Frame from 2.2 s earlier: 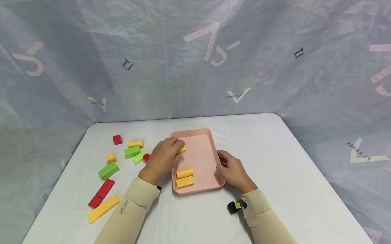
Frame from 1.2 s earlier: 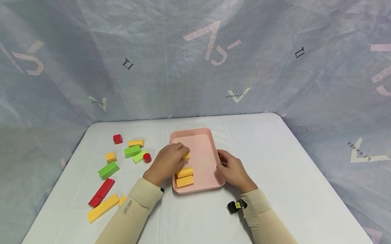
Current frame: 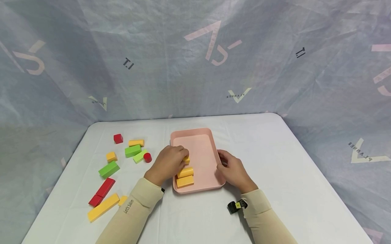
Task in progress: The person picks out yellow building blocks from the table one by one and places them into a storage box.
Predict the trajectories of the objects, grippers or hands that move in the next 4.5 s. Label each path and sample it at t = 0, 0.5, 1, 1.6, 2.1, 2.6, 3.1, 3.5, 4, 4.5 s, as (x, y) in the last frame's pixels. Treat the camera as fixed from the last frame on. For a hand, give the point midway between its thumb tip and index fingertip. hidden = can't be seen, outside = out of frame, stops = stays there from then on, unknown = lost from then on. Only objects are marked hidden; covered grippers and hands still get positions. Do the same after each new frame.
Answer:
left hand: (186, 159) (185, 160) (184, 162) (185, 162) (184, 161) (177, 156) (167, 148) (153, 144) (138, 140) (131, 140)

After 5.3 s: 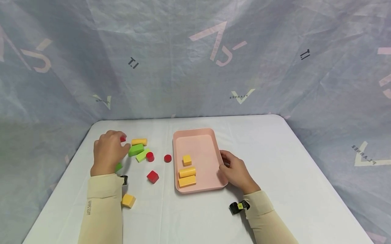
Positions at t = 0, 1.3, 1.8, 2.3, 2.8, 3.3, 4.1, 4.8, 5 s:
left hand: (126, 142) (118, 148) (119, 150) (120, 153) (121, 155) (119, 155) (120, 150) (125, 148) (128, 146)

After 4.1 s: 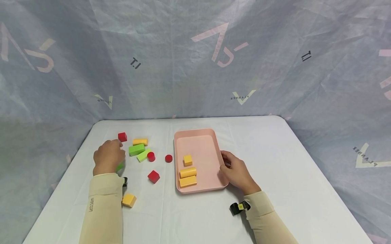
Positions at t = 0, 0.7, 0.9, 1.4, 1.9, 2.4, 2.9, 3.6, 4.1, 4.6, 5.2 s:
small yellow cube block: hidden (125, 144) (128, 144) (137, 142) (142, 139) (153, 140) (157, 140) (166, 144) (171, 147) (176, 150) (180, 154)
left hand: (121, 150) (126, 148) (130, 146) (138, 143) (143, 140) (153, 140) (158, 140) (168, 143) (171, 147) (176, 152) (181, 155)

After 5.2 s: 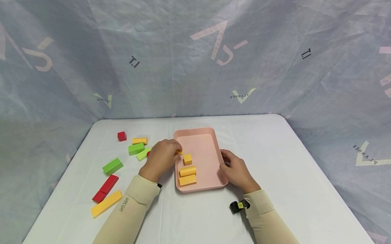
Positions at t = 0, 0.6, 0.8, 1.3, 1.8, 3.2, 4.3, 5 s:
left hand: (180, 154) (180, 156) (180, 156) (182, 157) (178, 153) (161, 142) (150, 138) (148, 139)

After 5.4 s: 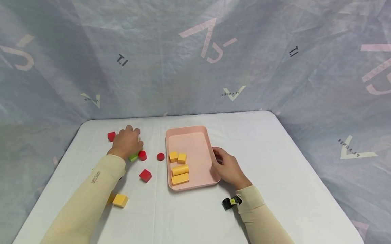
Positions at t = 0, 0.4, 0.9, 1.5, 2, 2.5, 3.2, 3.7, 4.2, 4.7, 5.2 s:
yellow cylinder block: hidden hidden hidden hidden hidden (138, 139) hidden hidden (148, 133) (152, 136) (161, 138)
left hand: (139, 139) (139, 140) (139, 141) (140, 142) (140, 141) (139, 141) (139, 138) (143, 137) (148, 137) (154, 140) (163, 142)

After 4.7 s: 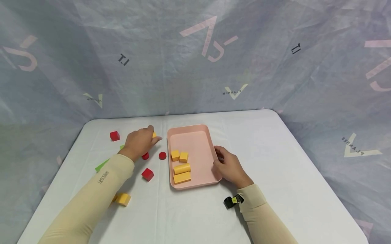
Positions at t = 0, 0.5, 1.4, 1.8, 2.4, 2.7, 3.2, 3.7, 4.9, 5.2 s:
yellow cylinder block: (154, 136) (162, 137) (174, 143) (180, 149) (184, 155) (185, 157) (185, 160) (185, 161) (181, 162) (181, 162)
left hand: (156, 139) (164, 141) (175, 146) (180, 151) (184, 157) (185, 158) (183, 161) (180, 161) (168, 156) (163, 157)

